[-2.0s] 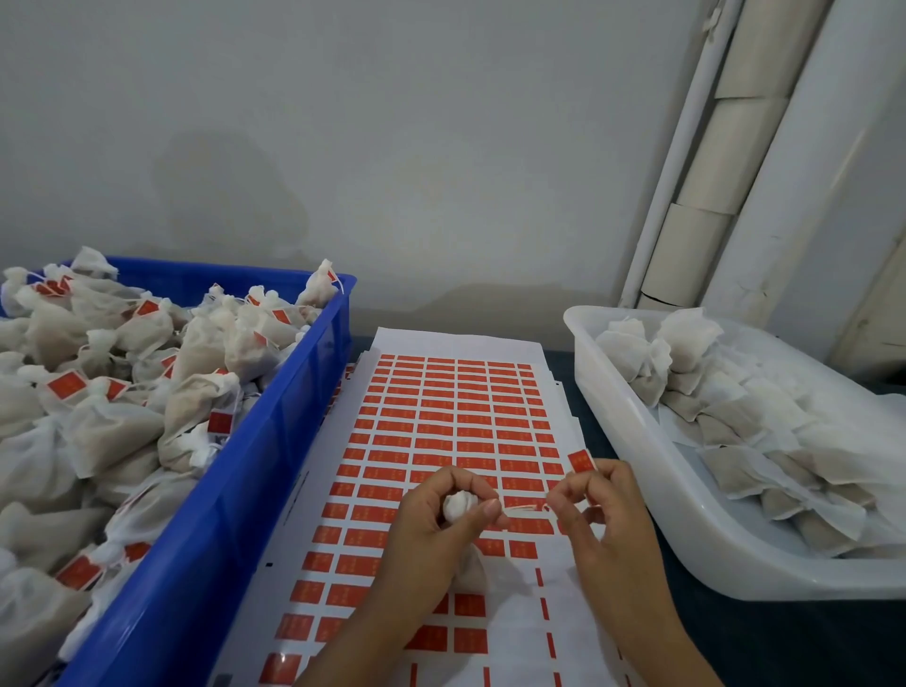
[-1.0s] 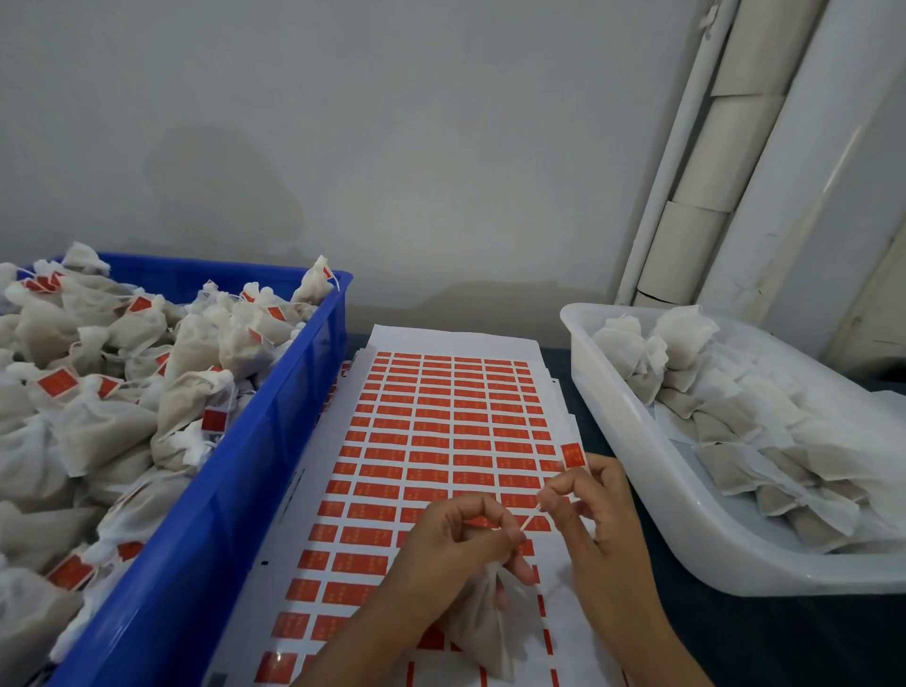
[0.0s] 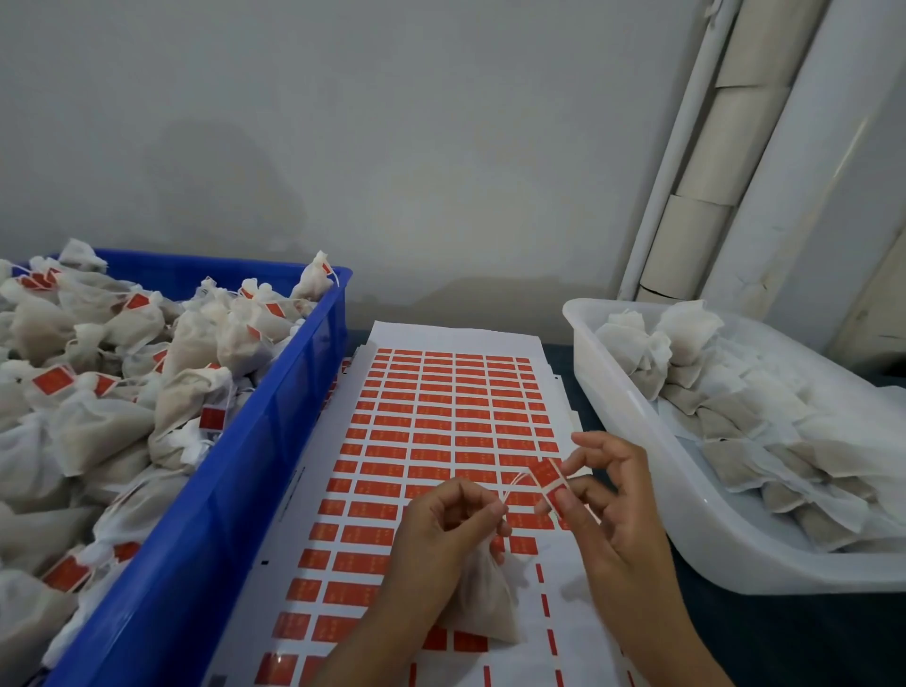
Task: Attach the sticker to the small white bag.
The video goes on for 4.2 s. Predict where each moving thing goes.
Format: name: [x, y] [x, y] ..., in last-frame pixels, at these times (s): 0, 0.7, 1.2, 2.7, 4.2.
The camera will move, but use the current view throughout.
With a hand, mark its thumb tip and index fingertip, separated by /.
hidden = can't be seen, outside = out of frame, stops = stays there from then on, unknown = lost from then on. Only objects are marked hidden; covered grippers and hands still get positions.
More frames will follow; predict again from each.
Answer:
red sticker label: [551, 482] [523, 511] [528, 511] [522, 511] [513, 515]
left hand: [501, 499]/[505, 505] [507, 503]/[512, 509] [515, 510]/[519, 515] [520, 505]/[523, 514] [514, 501]/[510, 514]
right hand: [553, 483]/[564, 442] [526, 492]/[542, 435] [539, 488]/[549, 438] [518, 498]/[538, 448] [534, 497]/[528, 489]

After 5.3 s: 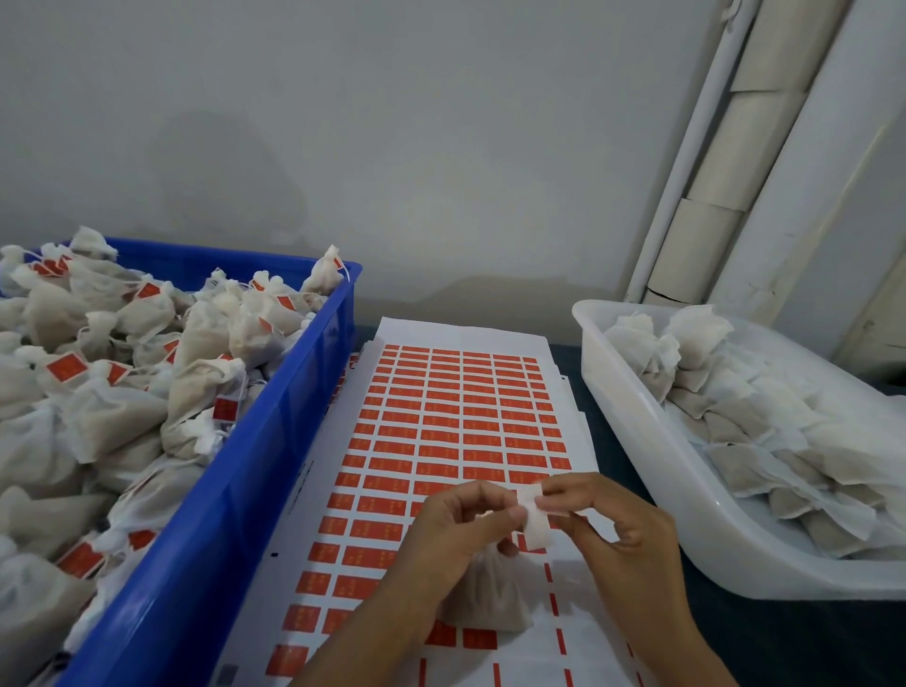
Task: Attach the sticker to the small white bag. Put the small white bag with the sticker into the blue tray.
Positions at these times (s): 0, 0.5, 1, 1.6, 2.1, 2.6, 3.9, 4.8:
left hand: [525, 508]/[526, 508] [511, 499]/[511, 505] [520, 509]/[520, 517] [523, 512]/[526, 520] [525, 510]/[530, 520] [534, 515]/[527, 526] [522, 514]/[520, 524] [492, 553]/[480, 538]
right hand: [545, 506]/[540, 497] [529, 517]/[533, 496] [535, 505]/[529, 507] [533, 509]/[534, 506] [530, 509]/[535, 506] [520, 516]/[541, 472] [522, 511]/[522, 538] [535, 508]/[519, 529]

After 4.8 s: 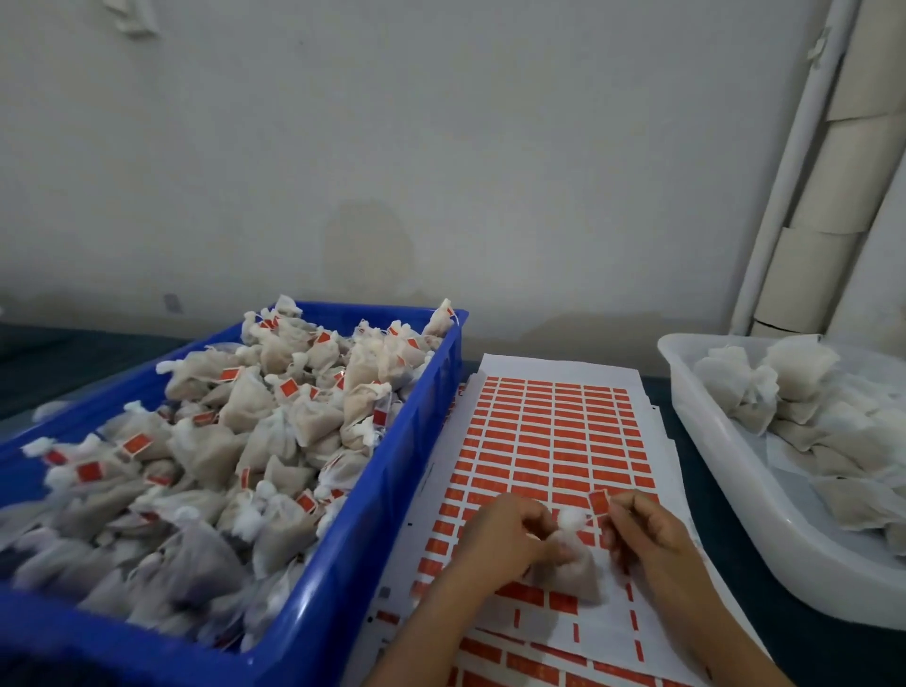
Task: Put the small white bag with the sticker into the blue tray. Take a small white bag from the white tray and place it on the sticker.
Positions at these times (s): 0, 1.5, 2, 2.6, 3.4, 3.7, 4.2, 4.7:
small white drawstring bag: hidden hidden hidden hidden outside outside outside [601, 465]
left hand: [574, 540]/[565, 530] [545, 372]/[551, 382] [572, 468]/[575, 478] [633, 456]/[638, 465] [642, 473]/[649, 485] [640, 471]/[646, 484] [639, 465]/[648, 474] [525, 460]/[532, 466]
right hand: [610, 507]/[598, 524] [617, 498]/[603, 516] [657, 404]/[640, 420] [896, 440]/[883, 443] outside outside outside [621, 414]/[617, 414]

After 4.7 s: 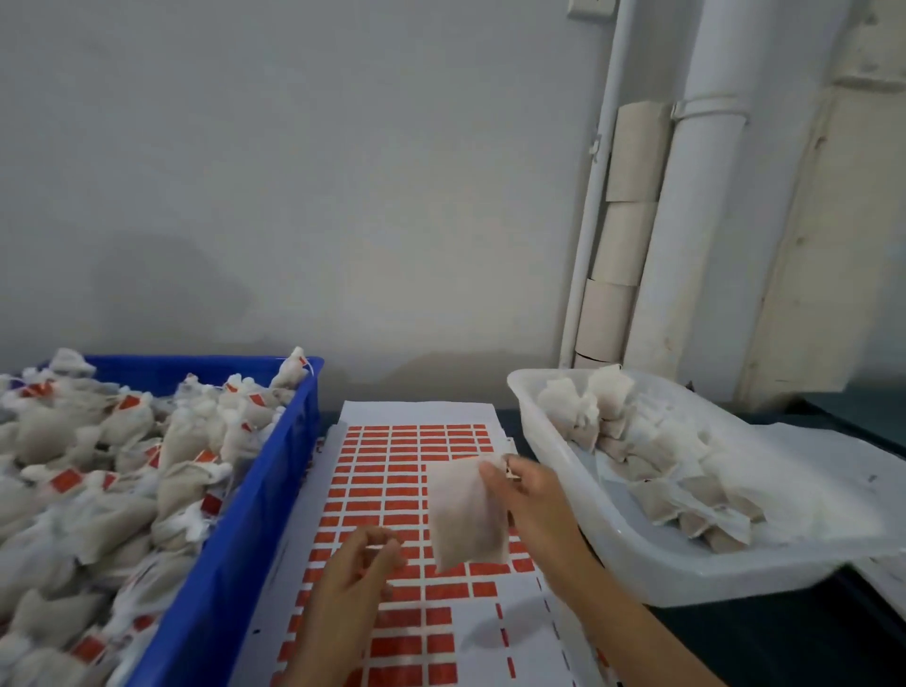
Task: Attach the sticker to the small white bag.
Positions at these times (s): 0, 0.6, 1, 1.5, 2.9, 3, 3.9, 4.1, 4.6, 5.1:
small white drawstring bag: [467, 513] [449, 555] [438, 555] [433, 570] [421, 567] [422, 571] [435, 573] [445, 572] [433, 561] [433, 561]
left hand: [392, 523]/[400, 527] [432, 517]/[426, 529] [476, 539]/[448, 512] [466, 536]/[458, 535] [436, 527]/[425, 521] [437, 530]/[428, 522] [462, 540]/[449, 520] [471, 554]/[460, 539] [447, 532]/[449, 532] [445, 532]/[451, 533]
right hand: [481, 458]/[478, 457] [488, 509]/[476, 523] [463, 518]/[454, 532] [480, 512]/[464, 514] [479, 534]/[487, 548] [478, 538]/[483, 547] [451, 542]/[455, 550] [466, 539]/[464, 539] [455, 546]/[455, 521] [437, 612]/[439, 574]

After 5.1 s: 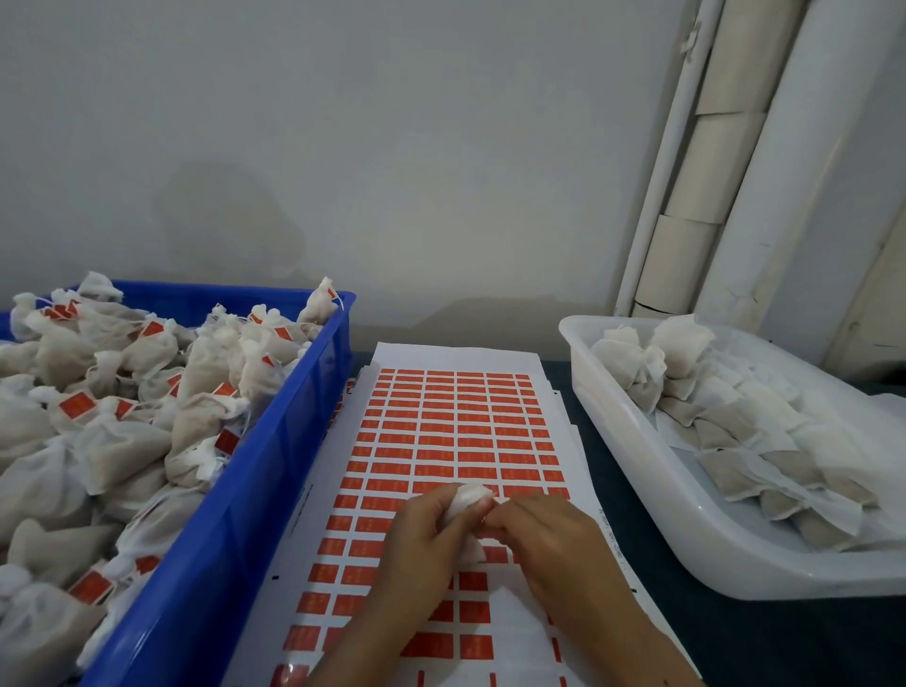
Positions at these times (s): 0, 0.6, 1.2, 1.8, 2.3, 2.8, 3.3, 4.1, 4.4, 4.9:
small white drawstring bag: [470, 521] [474, 532] [468, 526] [473, 532] [475, 552] [479, 546] [489, 551] [492, 555] [490, 557] [485, 558]
left hand: [486, 491]/[493, 493] [471, 485]/[487, 485] [483, 496]/[486, 475] [484, 502]/[483, 492] [496, 508]/[483, 487] [489, 502]/[488, 479] [510, 518]/[491, 481] [512, 513]/[497, 492] [508, 511]/[489, 488] [487, 501]/[489, 493]
right hand: [473, 577]/[476, 536] [472, 538]/[485, 533] [487, 532]/[479, 525] [484, 540]/[485, 524] [479, 543]/[478, 521] [500, 522]/[497, 506] [509, 507]/[506, 507] [525, 486]/[511, 474] [504, 505]/[491, 491] [481, 518]/[480, 511]

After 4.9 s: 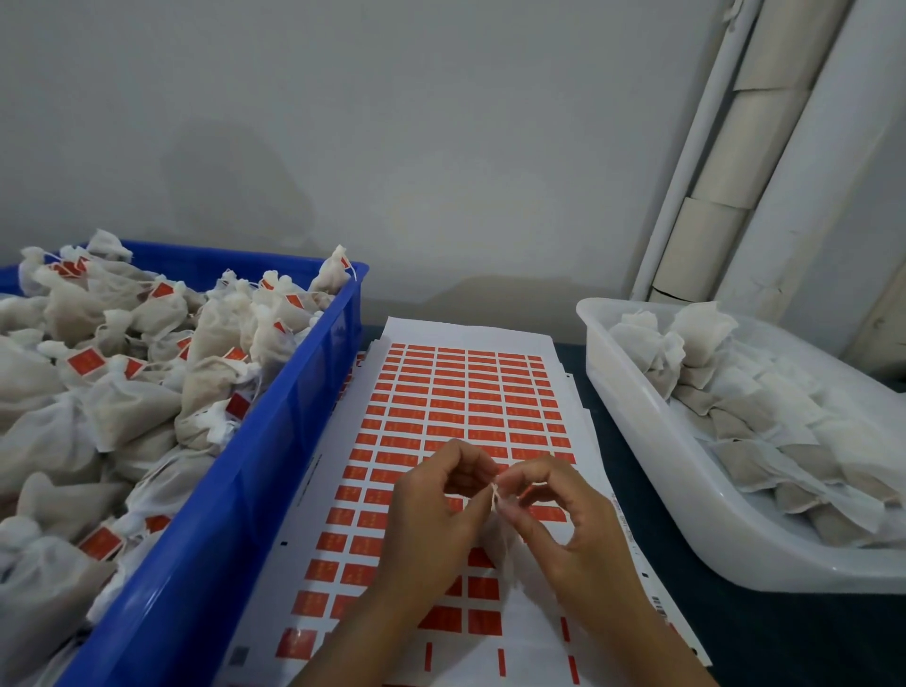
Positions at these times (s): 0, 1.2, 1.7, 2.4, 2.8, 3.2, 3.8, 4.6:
small white drawstring bag: [498, 535] [506, 533] [503, 520] [496, 524] [493, 527] [483, 526] [490, 528] [417, 496]
left hand: [501, 478]/[505, 470] [501, 481]/[504, 483] [537, 501]/[508, 475] [513, 478]/[513, 499] [514, 478]/[520, 498] [506, 481]/[508, 495] [514, 491]/[518, 504] [427, 447]/[431, 459]
right hand: [496, 495]/[495, 488] [525, 482]/[521, 487] [532, 479]/[531, 477] [536, 492]/[559, 488] [549, 483]/[569, 480] [510, 500]/[497, 460] [508, 503]/[516, 514] [493, 559]/[483, 539]

